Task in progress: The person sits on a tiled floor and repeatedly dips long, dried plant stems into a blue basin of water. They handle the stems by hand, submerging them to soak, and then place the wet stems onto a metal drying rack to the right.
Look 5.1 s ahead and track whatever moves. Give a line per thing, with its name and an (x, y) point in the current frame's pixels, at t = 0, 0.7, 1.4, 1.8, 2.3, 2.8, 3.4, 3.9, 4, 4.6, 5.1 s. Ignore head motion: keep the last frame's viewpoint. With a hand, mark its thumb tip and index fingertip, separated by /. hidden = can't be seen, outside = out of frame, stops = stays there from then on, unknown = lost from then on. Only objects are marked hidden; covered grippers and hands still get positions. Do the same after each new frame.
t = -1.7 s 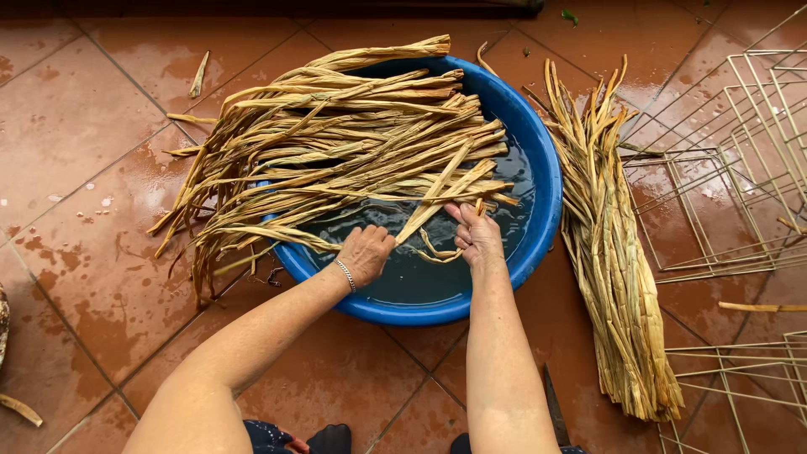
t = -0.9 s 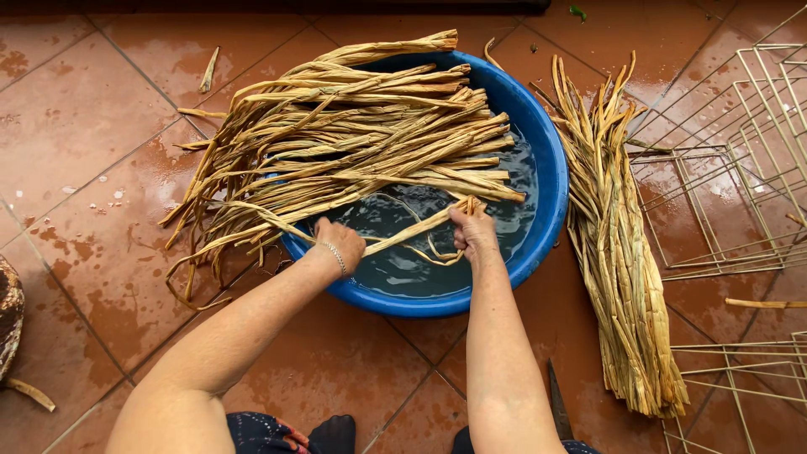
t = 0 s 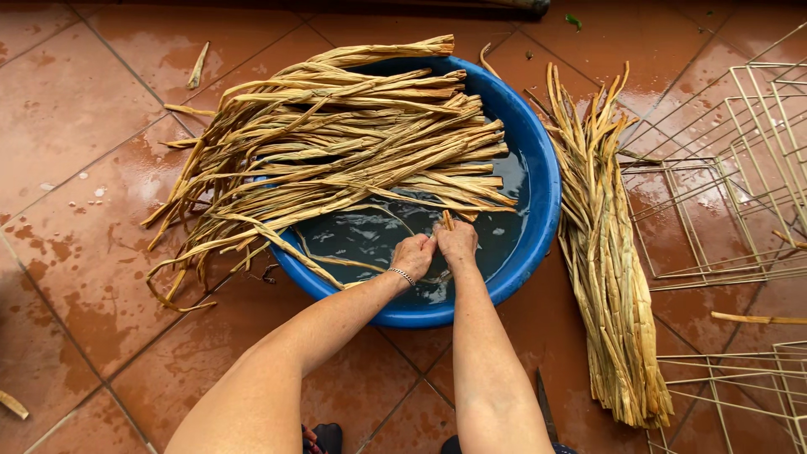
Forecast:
small bunch of dried stems: (397, 265) (422, 261) (429, 265) (408, 276) (397, 248) (421, 280) (403, 260) (393, 234) (401, 234) (419, 243) (410, 256)
left hand: (435, 238)/(431, 250) (426, 222)/(426, 243) (432, 264)/(426, 275) (392, 288)/(382, 293) (351, 260)/(344, 271) (413, 233)/(412, 248) (379, 277)/(366, 277) (306, 238)/(304, 239) (317, 248)/(317, 245) (401, 211)/(411, 199) (401, 244)/(399, 242)
right hand: (437, 224)/(443, 229) (431, 212)/(426, 220) (489, 219)/(490, 221) (500, 224)/(502, 222) (518, 202)/(507, 205) (417, 239)/(423, 243) (472, 227)/(486, 228) (478, 225)/(496, 223) (487, 212)/(504, 210) (503, 207)/(506, 212) (486, 200)/(490, 211)

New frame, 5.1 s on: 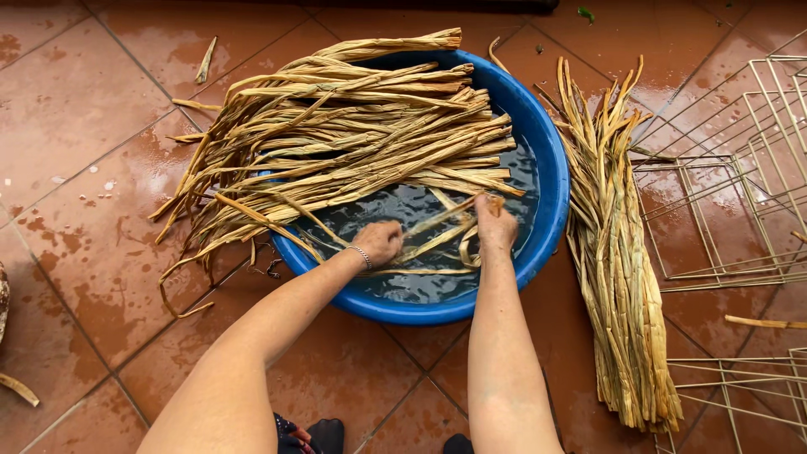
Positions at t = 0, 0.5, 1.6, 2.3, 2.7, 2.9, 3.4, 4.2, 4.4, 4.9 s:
small bunch of dried stems: (410, 252) (405, 260) (435, 271) (410, 277) (404, 288) (410, 276) (414, 289) (404, 282) (408, 278) (382, 289)
left hand: (401, 240)/(399, 238) (400, 248)/(400, 247) (435, 255)/(431, 264) (374, 221)/(379, 214) (400, 204)/(398, 196) (408, 233)/(405, 225) (442, 219)/(437, 230) (439, 263)/(430, 268) (414, 281)/(405, 281) (346, 307)/(336, 309)
right hand: (486, 197)/(490, 208) (470, 202)/(468, 206) (495, 208)/(490, 210) (467, 212)/(483, 216) (448, 216)/(450, 220) (462, 196)/(462, 199) (445, 210)/(444, 212) (483, 217)/(485, 217) (490, 218)/(494, 220) (503, 222)/(507, 221)

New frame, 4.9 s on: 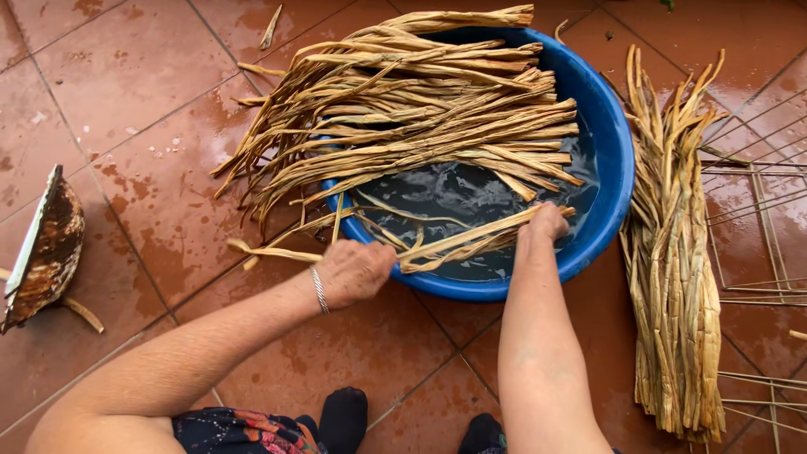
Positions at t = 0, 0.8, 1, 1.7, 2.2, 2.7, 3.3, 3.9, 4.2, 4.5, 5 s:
small bunch of dried stems: (422, 255) (489, 215) (520, 231) (460, 226) (462, 250) (469, 223) (455, 218) (486, 191) (514, 185) (579, 208) (702, 253)
left hand: (392, 264)/(381, 265) (391, 225)/(417, 168) (459, 267)/(481, 189) (405, 215)/(399, 198) (383, 202)/(382, 196) (485, 234)/(477, 229) (423, 226)/(423, 221) (400, 210)/(404, 205) (410, 211)/(412, 208) (462, 160)/(460, 154) (631, 201)/(652, 204)
right hand: (551, 203)/(555, 202) (651, 181)/(635, 176) (728, 188)/(700, 199) (569, 156)/(561, 164) (571, 174)/(566, 174) (595, 162)/(575, 179) (469, 192)/(476, 182) (601, 101)/(590, 129) (647, 115)/(650, 121) (772, 257)/(749, 247) (755, 379)/(760, 370)

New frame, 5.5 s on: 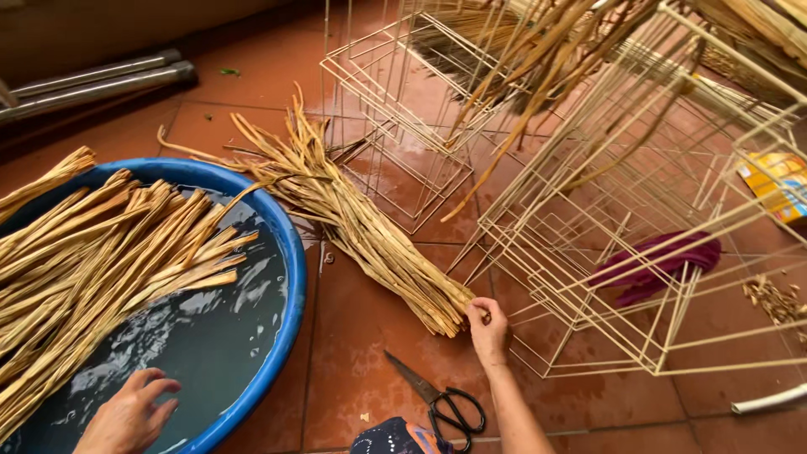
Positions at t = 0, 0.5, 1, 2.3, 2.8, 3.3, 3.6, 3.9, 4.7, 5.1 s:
small bunch of dried stems: (372, 227) (384, 246) (365, 224) hidden hidden hidden hidden hidden hidden hidden
small bunch of dried stems: hidden hidden hidden (170, 374) (167, 415) (153, 423) (161, 421) (184, 410) (186, 413) (216, 390)
left hand: (177, 405)/(178, 388) (182, 419)/(184, 402) (157, 370)/(139, 317) (128, 413)/(133, 404) (189, 357)/(193, 365) (186, 354)/(192, 362) (190, 355)/(193, 359) (222, 343)/(234, 352) (193, 330)/(218, 337) (240, 304)/(243, 313)
right hand: (471, 303)/(476, 299) (418, 320)/(442, 272) (410, 299)/(418, 259) (230, 294)/(227, 295) (199, 342)/(191, 347) (182, 326)/(181, 329) (186, 319)/(180, 323) (207, 318)/(204, 327) (187, 305)/(186, 310) (245, 228)/(239, 231)

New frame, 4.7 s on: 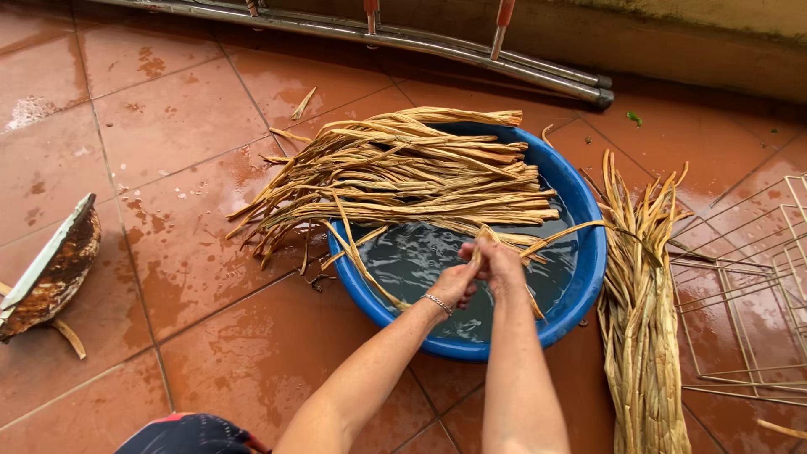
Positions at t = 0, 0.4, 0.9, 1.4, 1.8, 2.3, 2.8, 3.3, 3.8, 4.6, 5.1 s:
small bunch of dried stems: (422, 300) (441, 305) (463, 310) (444, 280) (436, 283) (452, 272) (452, 269) (445, 293) (424, 318) (422, 305) (424, 286)
left hand: (474, 260)/(480, 278) (519, 275)/(509, 281) (468, 313)/(457, 314) (410, 282)/(404, 286) (432, 270)/(427, 270) (406, 282)/(401, 283) (348, 235)/(350, 205) (443, 287)/(457, 257) (395, 300)/(401, 276) (481, 294)/(471, 299) (358, 285)/(352, 291)
right hand: (483, 242)/(476, 244) (547, 227)/(543, 226) (568, 231)/(563, 238) (573, 193)/(582, 199) (438, 270)/(440, 282) (494, 263)/(504, 268) (445, 236)/(443, 249) (503, 272)/(502, 275) (474, 251)/(475, 259) (506, 260)/(512, 263) (528, 274)/(528, 271)

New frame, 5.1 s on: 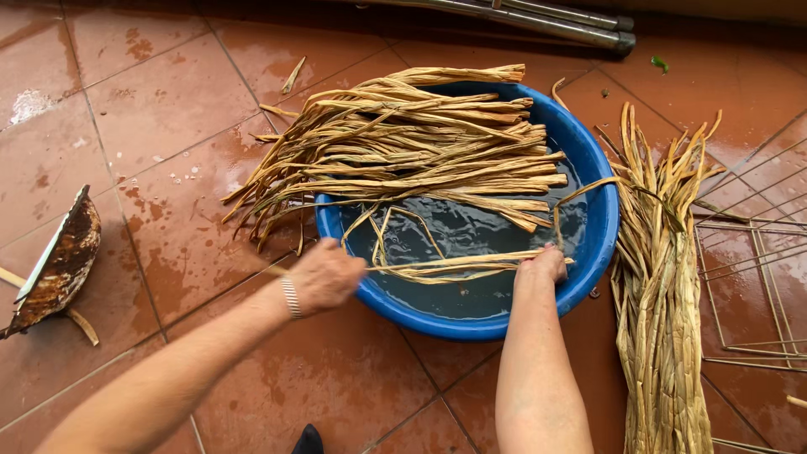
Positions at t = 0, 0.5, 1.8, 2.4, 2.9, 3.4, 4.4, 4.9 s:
small bunch of dried stems: (429, 267) (424, 268) (439, 291) (440, 295) (428, 273) (436, 264) (456, 276) (436, 292)
left hand: (354, 273)/(348, 279) (313, 227)/(339, 201) (491, 271)/(486, 270) (411, 323)/(400, 326) (261, 277)/(254, 280) (414, 242)/(427, 231) (452, 286)/(446, 286) (393, 329)/(388, 322)
right hand: (544, 247)/(544, 244) (533, 227)/(527, 238) (515, 238)/(516, 239) (553, 248)/(550, 250) (549, 248)/(540, 240) (553, 227)/(543, 239) (544, 232)/(543, 236) (548, 237)/(548, 239)

